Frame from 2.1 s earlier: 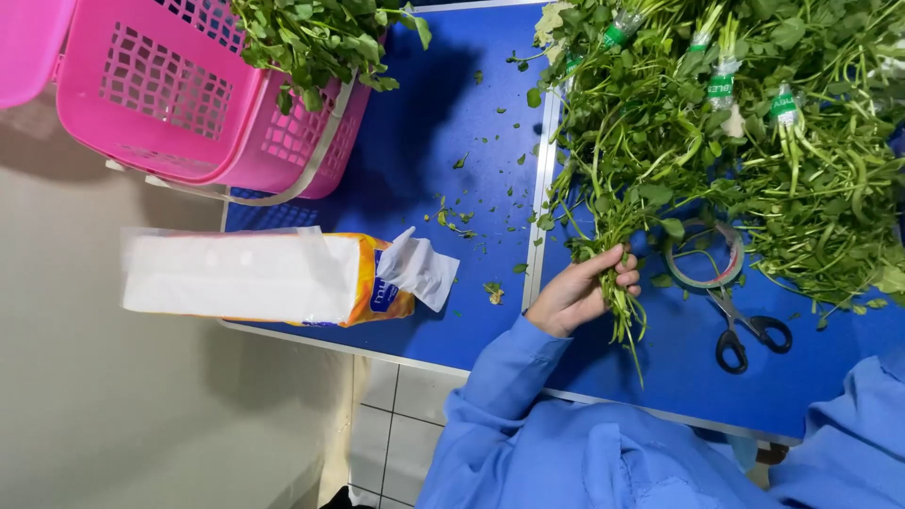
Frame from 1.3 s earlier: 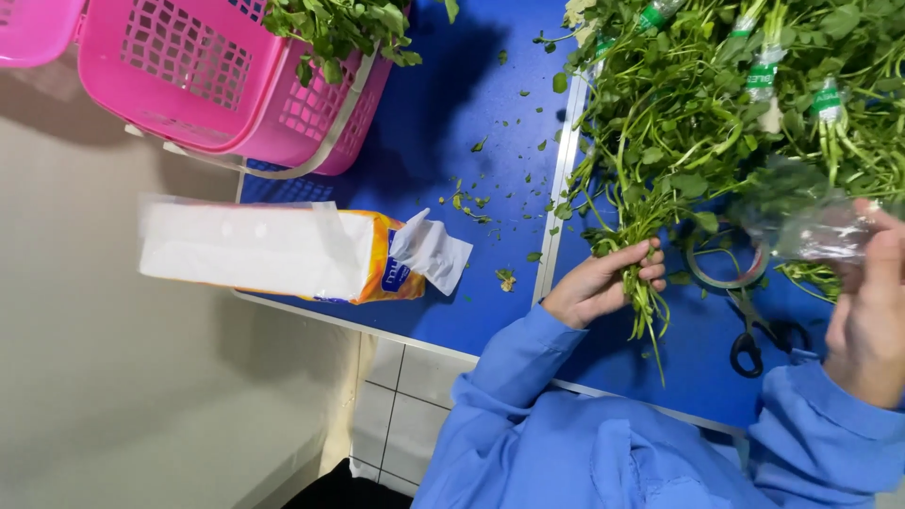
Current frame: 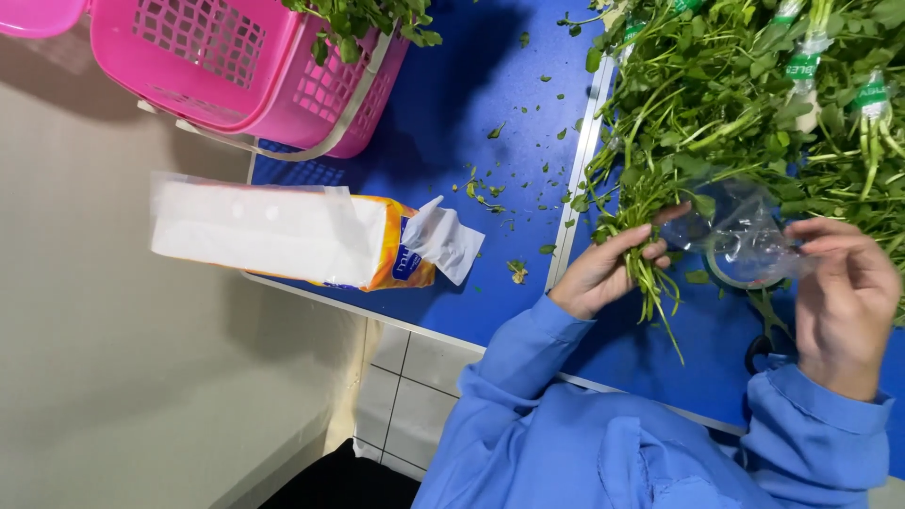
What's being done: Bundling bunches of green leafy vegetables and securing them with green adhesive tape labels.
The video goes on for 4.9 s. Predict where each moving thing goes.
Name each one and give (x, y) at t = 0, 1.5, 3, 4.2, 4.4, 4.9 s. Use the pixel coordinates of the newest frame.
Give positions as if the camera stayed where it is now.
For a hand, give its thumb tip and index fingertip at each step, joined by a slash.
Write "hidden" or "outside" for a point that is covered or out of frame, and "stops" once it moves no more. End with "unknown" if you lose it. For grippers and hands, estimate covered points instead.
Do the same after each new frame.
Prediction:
bunch of leafy greens: (665, 170) (657, 167) (681, 183) (663, 178) (683, 187) (677, 185)
clear plastic strip: (747, 238) (806, 190) (772, 232) (829, 180) (770, 194) (761, 219)
left hand: (648, 228)/(679, 212) (630, 229)/(658, 218) (678, 258)/(677, 285) (655, 248)/(675, 239) (681, 265)/(712, 254) (678, 255)/(712, 239)
right hand: (829, 247)/(808, 251) outside (784, 250)/(787, 238) (862, 233)/(885, 229) (771, 239)/(790, 251) (733, 255)/(790, 253)

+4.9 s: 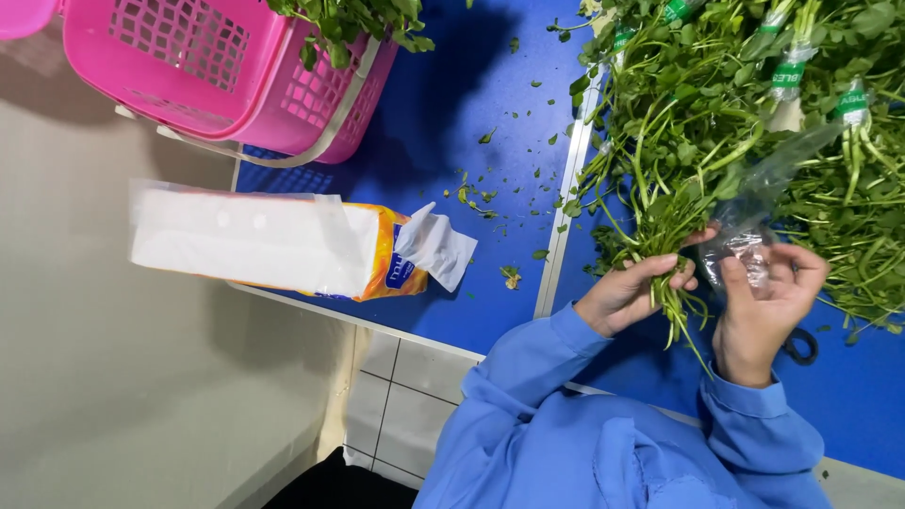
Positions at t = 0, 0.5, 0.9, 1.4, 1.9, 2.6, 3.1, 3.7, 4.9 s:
bunch of leafy greens: (672, 187) (671, 187) (667, 183) (670, 190) (655, 183) (662, 192) (658, 194) (655, 190) (649, 187)
clear plastic strip: (756, 219) (756, 216) (756, 229) (769, 235) (745, 244) (715, 255) (774, 249) (763, 228) (755, 253)
left hand: (674, 256)/(707, 240) (670, 260)/(702, 255) (665, 255)/(678, 254) (669, 263)/(703, 246) (653, 250)/(687, 226) (662, 258)/(685, 242) (655, 263)/(690, 250) (656, 259)/(690, 245) (623, 259)/(630, 264)
right hand: (729, 255)/(785, 253) (715, 260)/(722, 257) (799, 270)/(811, 267) (750, 253)/(739, 242) unknown

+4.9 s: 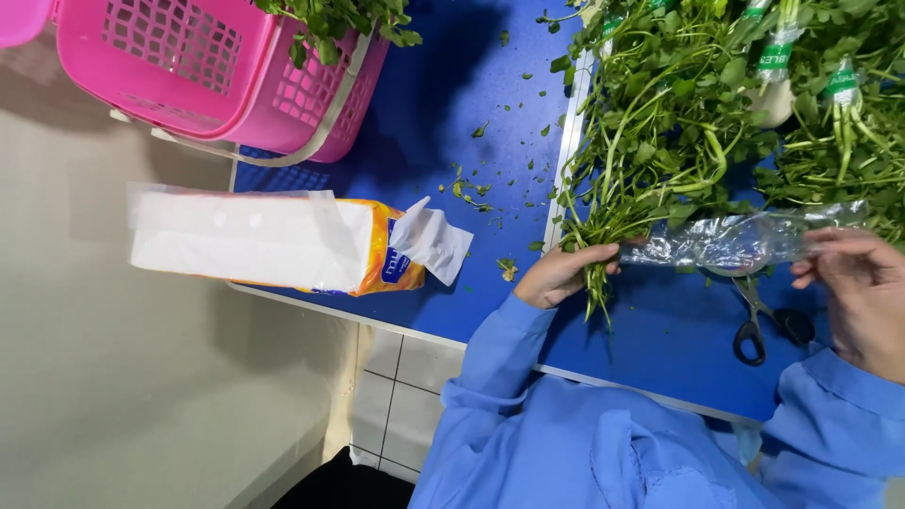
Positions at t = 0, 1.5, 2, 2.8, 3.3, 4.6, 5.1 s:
clear plastic strip: (742, 239) (745, 231) (752, 232) (757, 236) (758, 234) (769, 234) (778, 238)
left hand: (613, 249)/(620, 254) (620, 249)/(618, 264) (622, 252)/(623, 264) (626, 265)/(632, 267) (624, 263)/(628, 268) (617, 254)/(616, 272) (642, 263)/(644, 276)
right hand: (818, 253)/(815, 247) (874, 237)/(879, 222) (761, 232)/(762, 205) (754, 229)/(771, 242) (819, 223)/(823, 241) (890, 234)/(886, 218) (888, 245)/(880, 229)

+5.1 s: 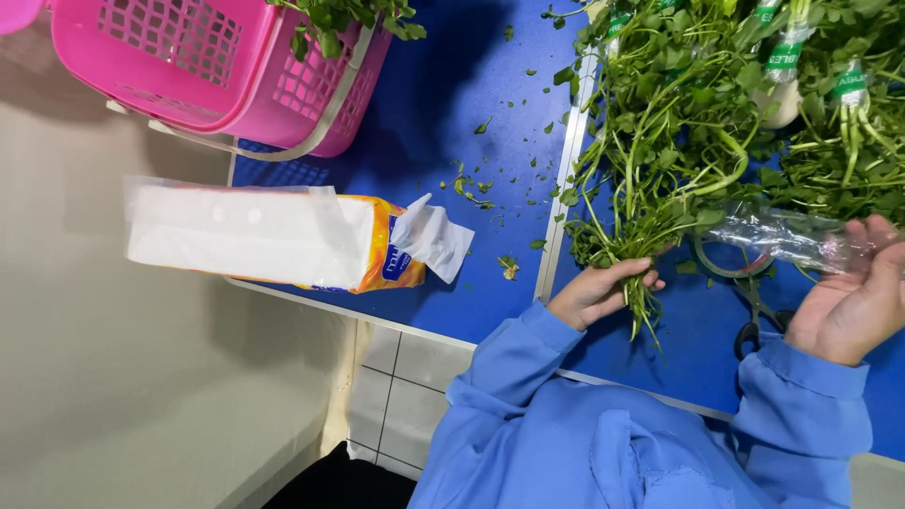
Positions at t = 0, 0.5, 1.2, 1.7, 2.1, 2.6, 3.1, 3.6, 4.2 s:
clear plastic strip: (785, 238) (788, 248) (781, 243) (786, 249) (782, 242) (787, 244) (806, 281) (770, 273) (739, 275)
left hand: (647, 261)/(648, 274) (650, 251)/(650, 261) (647, 251)/(653, 256) (646, 254)/(648, 271) (635, 249)/(633, 258) (643, 252)/(642, 264) (650, 253)/(664, 244) (667, 251)/(676, 243) (662, 251)/(675, 262)
right hand: (897, 247)/(889, 230) (867, 251)/(897, 238) (745, 243)/(756, 221) (748, 242)/(751, 231) (819, 245)/(805, 234) (780, 251)/(776, 220) (752, 259)/(756, 237) (682, 274)/(680, 256) (673, 288)/(670, 274)

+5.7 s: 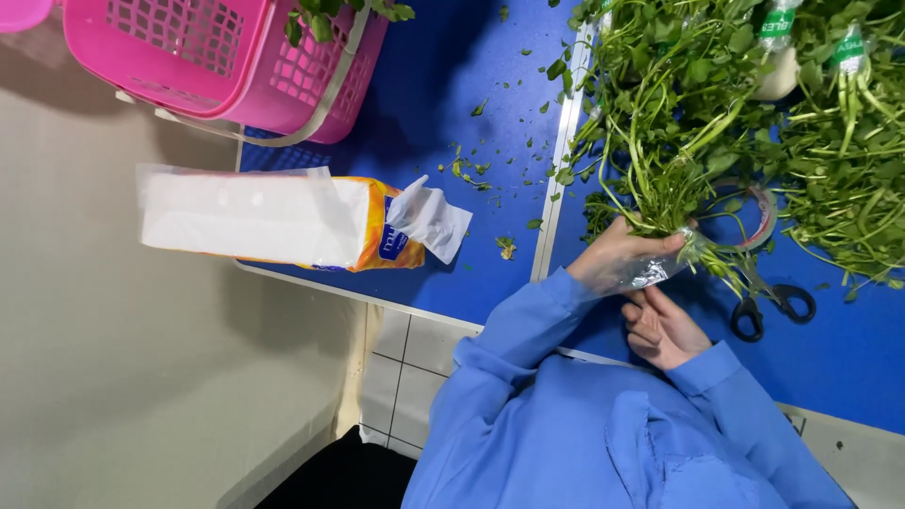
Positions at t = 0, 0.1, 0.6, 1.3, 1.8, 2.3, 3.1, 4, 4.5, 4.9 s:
bunch of leafy greens: (672, 163) (675, 160) (671, 163) (543, 221) (606, 206) (607, 199) (670, 174) (636, 51) (630, 82) (626, 99)
clear plastic strip: (658, 266) (658, 264) (687, 257) (638, 279) (693, 229) (702, 235) (741, 256) (548, 21) (623, 83) (670, 121)
left hand: (699, 236)/(692, 224) (697, 234)/(690, 220) (697, 245)/(688, 228) (596, 303)/(605, 273) (650, 268)/(662, 238) (660, 252)/(664, 237) (735, 271)/(755, 239) (559, 9)/outside unknown
right hand: (648, 289)/(618, 289) (654, 285)/(622, 274) (666, 273)/(657, 271) (704, 255)/(662, 249) (703, 225)/(713, 190) (737, 205)/(735, 205) (712, 301)/(748, 269) (809, 286)/(801, 258) (765, 271)/(755, 260) (740, 269)/(730, 259)

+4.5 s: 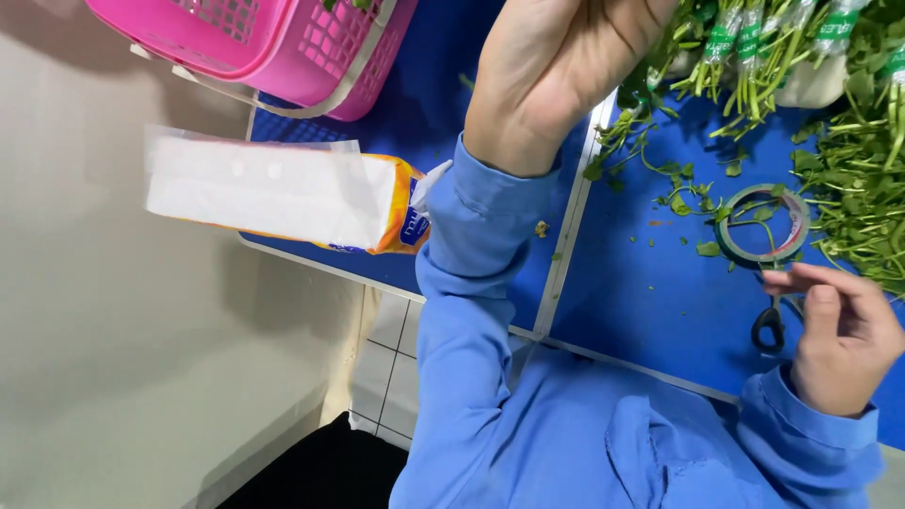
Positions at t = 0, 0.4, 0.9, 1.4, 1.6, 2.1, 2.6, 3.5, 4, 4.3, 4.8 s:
bunch of leafy greens: (713, 69) (697, 90) (681, 108) (679, 140) (682, 144) (680, 142) (683, 156) (673, 198) (679, 203) (673, 197) (657, 193)
clear plastic strip: (708, 69) (744, 115) (779, 160) (779, 197) (781, 206) (780, 200) (769, 230) (731, 292) (700, 307) (709, 292) (701, 279)
right hand: (819, 279)/(804, 267) (791, 276)/(777, 265) (771, 254)/(809, 243) (762, 224)/(741, 219) (758, 250)/(740, 231) (754, 233)/(737, 227) (736, 263)/(675, 280) (738, 272)/(707, 252) (721, 279)/(717, 288) (724, 268)/(722, 275) (692, 281)/(700, 268)

